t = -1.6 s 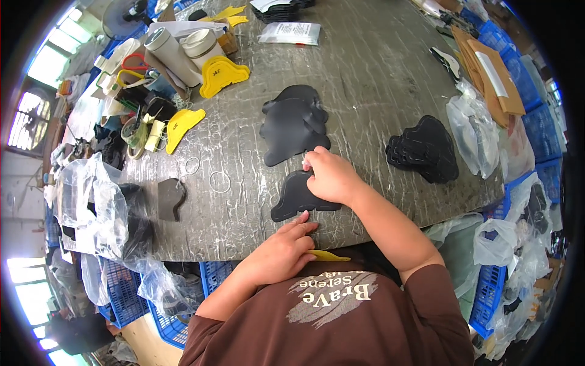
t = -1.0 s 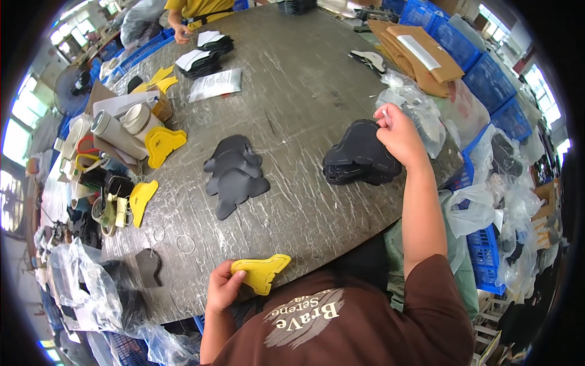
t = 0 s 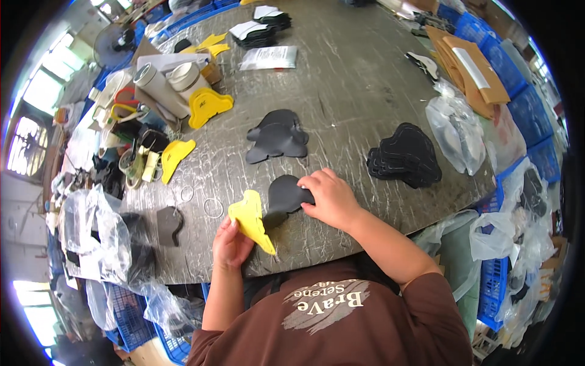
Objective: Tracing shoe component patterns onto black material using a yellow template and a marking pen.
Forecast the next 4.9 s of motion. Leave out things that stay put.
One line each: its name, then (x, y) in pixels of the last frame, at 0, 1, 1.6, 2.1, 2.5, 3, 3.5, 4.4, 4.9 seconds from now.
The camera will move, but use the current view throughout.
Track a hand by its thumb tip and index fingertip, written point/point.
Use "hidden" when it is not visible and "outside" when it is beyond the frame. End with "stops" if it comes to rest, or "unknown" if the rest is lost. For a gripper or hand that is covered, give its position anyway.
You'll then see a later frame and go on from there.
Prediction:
yellow slotted template: (251, 220) (233, 210) (300, 231) (294, 211) stops
white marking pen: hidden (308, 246) (316, 231) (321, 218) (321, 221) (321, 222) (321, 223) (324, 220) (327, 219)
black shoe piece: (288, 195) (289, 225) hidden hidden hidden hidden hidden hidden hidden
left hand: (232, 222)/(242, 206) (221, 215)/(226, 204) (289, 260)/(281, 232) (277, 240)/(274, 227) (276, 241)/(274, 229) (275, 241)/(274, 230) (291, 249)/(286, 229) (321, 264)/(310, 230) (323, 263)/(311, 228)
right hand: (305, 206)/(302, 187) (316, 236)/(319, 233) (322, 248)/(322, 229) (318, 230)/(321, 215) (318, 232)/(320, 216) (317, 233)/(320, 217) (318, 233)/(319, 218) (320, 231)/(322, 216) (321, 230)/(323, 215)

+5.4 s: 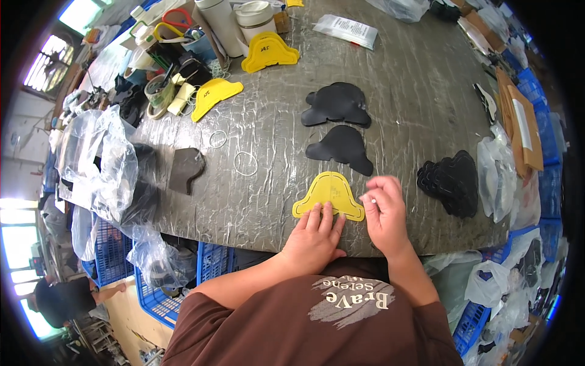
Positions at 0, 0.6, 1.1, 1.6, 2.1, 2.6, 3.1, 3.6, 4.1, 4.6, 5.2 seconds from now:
yellow slotted template: (329, 195) (318, 190) (317, 191) (317, 190) (322, 197) (327, 196) stops
white marking pen: (368, 199) (319, 196) (320, 196) (320, 195) (332, 178) (339, 166) (350, 166) (353, 168) (364, 179) (368, 200) (378, 214)
right hand: (359, 204)/(363, 199) (316, 198)/(319, 193) (313, 199)/(317, 194) (315, 195)/(322, 191) (324, 177)/(330, 176) (336, 163)/(342, 163) (345, 164)/(351, 163) (347, 166)/(354, 165) (360, 177)/(364, 176) (363, 198)/(370, 196) (374, 213)/(379, 212)

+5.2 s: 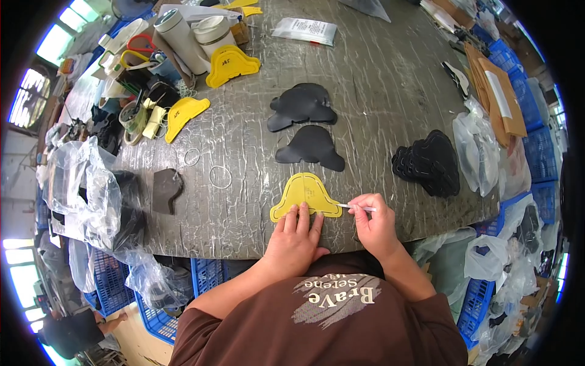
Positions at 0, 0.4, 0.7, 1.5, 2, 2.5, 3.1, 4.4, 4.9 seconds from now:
yellow slotted template: (305, 196) (306, 196) (310, 193) (321, 195) (322, 195) (322, 194) (319, 194) (310, 202) (312, 202)
white marking pen: (356, 207) (357, 218) (352, 219) (294, 219) (290, 219) (297, 218) (304, 214) (324, 206) (329, 206)
left hand: (323, 252)/(319, 216) (324, 252)/(319, 216) (315, 230)/(312, 209) (309, 203)/(309, 197) (309, 203)/(311, 195) (308, 205)/(311, 196) stops
right hand: (352, 207)/(357, 205) (353, 216)/(359, 216) (344, 220)/(351, 219) (291, 225)/(295, 220) (288, 224)/(290, 220) (292, 223)/(299, 219) (299, 217)/(306, 213) (319, 207)/(328, 204) (324, 207)/(332, 204)

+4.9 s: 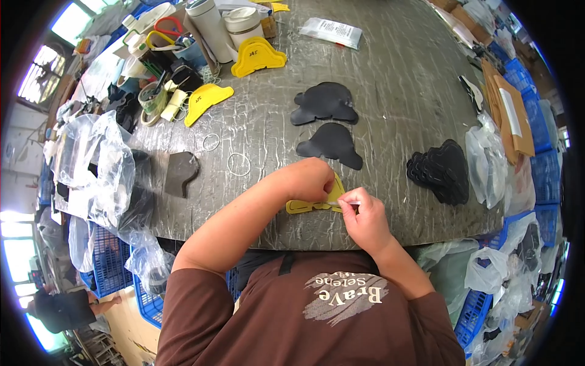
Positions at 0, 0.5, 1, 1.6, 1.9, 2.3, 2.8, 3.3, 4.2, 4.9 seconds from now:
yellow slotted template: (325, 199) (328, 197) (331, 196) (327, 195) (332, 223) (332, 229) (324, 240) (316, 223) (322, 183) (323, 185)
white marking pen: (344, 203) (356, 207) (362, 210) (367, 185) (338, 161) (327, 163) hidden hidden hidden (350, 203)
black shoe piece: hidden hidden hidden (343, 185) (343, 185) (324, 192) (419, 157) (448, 165) stops
left hand: (321, 199)/(321, 193) (320, 198)/(321, 193) (319, 204)/(321, 193) (314, 205)/(313, 178) (313, 239)/(323, 229) (311, 250)/(323, 238) (303, 250)/(311, 242) (294, 223)/(301, 221) (296, 209)/(297, 191) (296, 208)/(299, 195)
right hand: (338, 204)/(347, 201) (351, 206)/(357, 206) (355, 208)/(364, 208) (372, 177)/(368, 173) (337, 167)/(331, 162) (331, 177)/(327, 169) (431, 152)/(430, 140) (350, 168)/(356, 151) (342, 211)/(347, 194) (342, 212)/(347, 198)

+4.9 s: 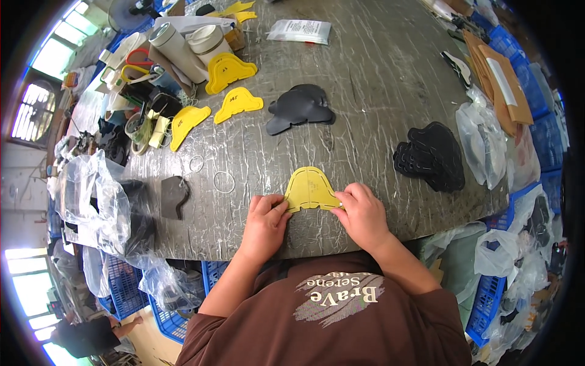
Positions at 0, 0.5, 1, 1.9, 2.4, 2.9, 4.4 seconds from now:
white marking pen: (340, 204) (341, 204) (344, 198) (299, 188) (307, 173) (314, 155) (329, 160)
left hand: (287, 216)/(287, 203) (298, 225)/(303, 204) (327, 249)/(322, 208) unknown
right hand: (334, 214)/(336, 199) (335, 213)/(336, 197) (338, 205)/(341, 194) (293, 191)/(295, 188) (298, 175)/(303, 173) (306, 159)/(311, 158) (321, 159)/(327, 157)

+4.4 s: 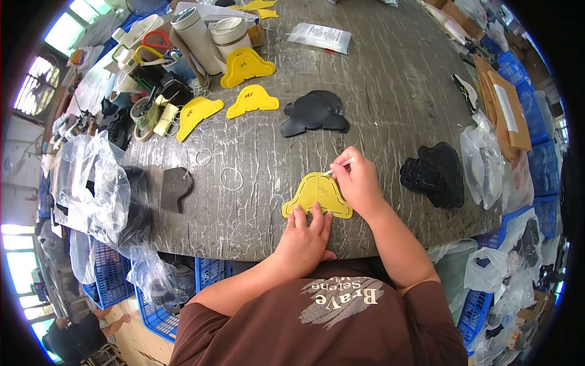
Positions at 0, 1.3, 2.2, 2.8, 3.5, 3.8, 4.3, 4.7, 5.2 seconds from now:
white marking pen: (338, 167) (362, 205) (360, 216) (336, 215) (302, 211) (310, 213) (328, 207) (336, 204) (336, 205)
left hand: (330, 256)/(327, 215) (328, 256)/(326, 214) (327, 252)/(325, 213) (308, 197)/(309, 190) stops
right hand: (331, 165)/(337, 165) (356, 204)/(362, 203) (354, 217)/(361, 215) (329, 215)/(337, 213) (297, 215)/(303, 212) (304, 215)/(310, 212) (321, 207)/(328, 206) (332, 203)/(338, 203) (332, 204)/(337, 205)

